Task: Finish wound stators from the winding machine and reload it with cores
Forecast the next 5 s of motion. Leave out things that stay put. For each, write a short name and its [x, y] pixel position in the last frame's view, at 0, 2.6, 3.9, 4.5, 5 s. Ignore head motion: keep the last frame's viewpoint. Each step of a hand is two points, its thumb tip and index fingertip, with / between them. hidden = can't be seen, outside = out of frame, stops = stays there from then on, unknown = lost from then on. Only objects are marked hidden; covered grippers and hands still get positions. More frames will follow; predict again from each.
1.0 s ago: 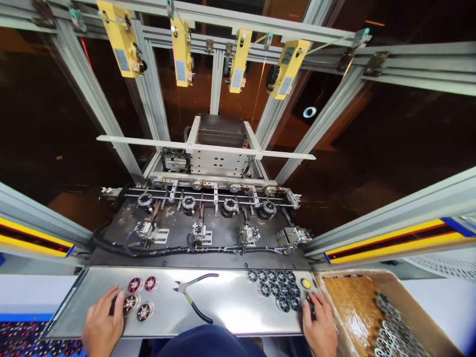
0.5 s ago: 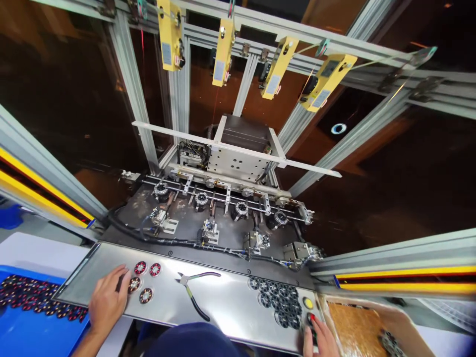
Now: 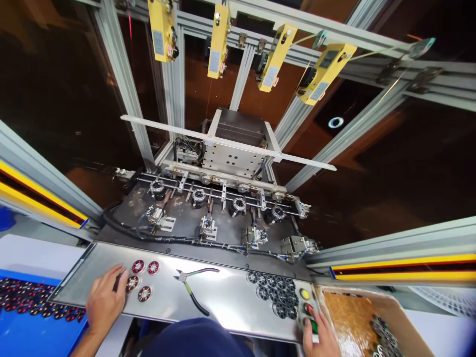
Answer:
left hand: [127, 275]/[126, 271] [158, 202]/[161, 190] [199, 210]/[202, 197] [194, 212]/[201, 197] [205, 205]/[202, 192]
right hand: [306, 322]/[310, 308] [156, 178]/[160, 179] unknown

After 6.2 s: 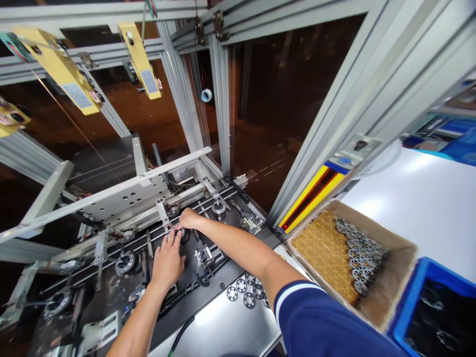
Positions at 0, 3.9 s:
left hand: [181, 253]/[180, 233] outside

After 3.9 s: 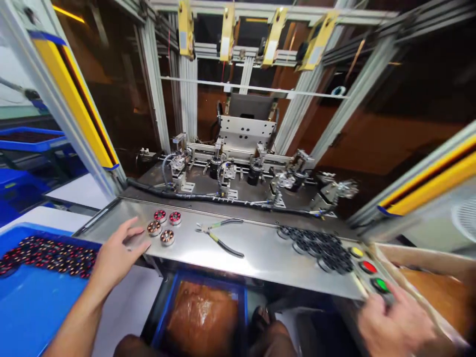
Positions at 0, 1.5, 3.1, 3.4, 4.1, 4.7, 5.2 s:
copper-wound stator: [154, 228] outside outside outside outside outside outside
left hand: [148, 239]/[138, 219] outside outside unknown

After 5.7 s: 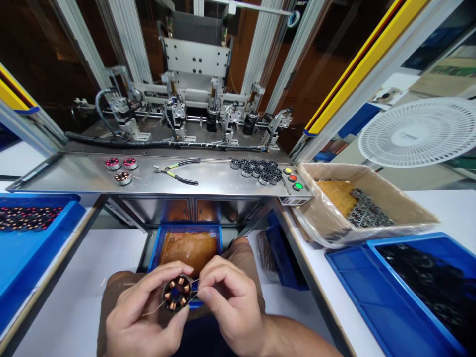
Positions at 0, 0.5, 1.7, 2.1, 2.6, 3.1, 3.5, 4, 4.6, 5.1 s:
copper-wound stator: [177, 294] [174, 295] [186, 296] [185, 293] [188, 280] [190, 295] [188, 292] [193, 290] [194, 297] [195, 297]
left hand: [182, 297]/[180, 273] [180, 298]/[176, 277] [196, 312]/[184, 280] [196, 306]/[177, 275] [170, 298]/[189, 267] [179, 319]/[188, 280] [193, 313]/[186, 289] [196, 306]/[183, 279] [193, 303]/[203, 287] [195, 302]/[202, 282]
right hand: [201, 289]/[202, 297] [197, 305]/[193, 307] [213, 312]/[205, 305] [210, 301]/[200, 302] [208, 288]/[205, 293] [212, 302]/[205, 300] [209, 286]/[210, 299] [206, 276]/[209, 290] [215, 316]/[213, 296] [210, 315]/[205, 300]

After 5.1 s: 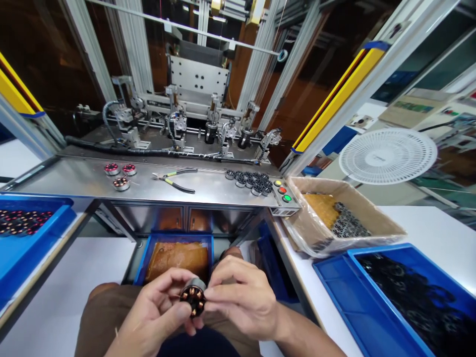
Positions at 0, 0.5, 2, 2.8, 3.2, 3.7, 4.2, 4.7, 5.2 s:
copper-wound stator: [193, 297] [191, 308] [200, 274] [186, 265] [201, 278] [197, 279] [188, 280] [186, 307] [167, 301]
left hand: [193, 302]/[198, 285] [181, 274]/[206, 302] [198, 289]/[192, 262] [185, 285]/[174, 268] [191, 297]/[182, 249] [191, 293]/[193, 265] [186, 290]/[190, 268] [174, 320]/[189, 295] [156, 313]/[169, 291]
right hand: [208, 312]/[203, 298] [209, 305]/[203, 306] [220, 268]/[217, 275] [211, 285]/[194, 289] [206, 300]/[204, 288] [206, 301]/[209, 287] [227, 269]/[226, 279] [218, 298]/[208, 291] [175, 330]/[183, 324]

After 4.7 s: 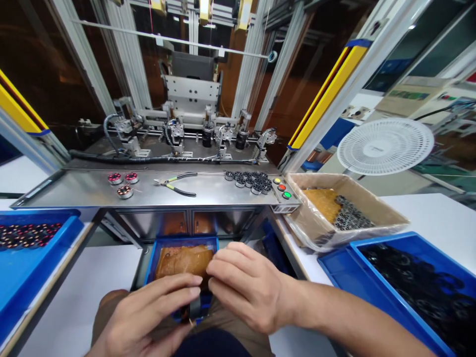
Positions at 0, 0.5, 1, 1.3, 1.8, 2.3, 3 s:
copper-wound stator: [193, 305] [175, 301] [121, 284] [112, 291] [132, 287] [157, 280] [156, 285]
green and black wire cutters: [175, 183] [175, 183] [175, 183] [180, 188] [208, 208] [197, 316] [196, 309]
left hand: [183, 318]/[195, 293] [165, 313]/[176, 291] [114, 293]/[115, 273] [99, 299]/[103, 284] [129, 298]/[131, 273] [158, 290]/[155, 267] [155, 296]/[152, 272]
right hand: [222, 294]/[213, 289] [184, 325]/[191, 321] [168, 199]/[168, 178] [178, 200]/[177, 187] [204, 218]/[195, 214] [198, 351]/[177, 293] [201, 328]/[175, 297]

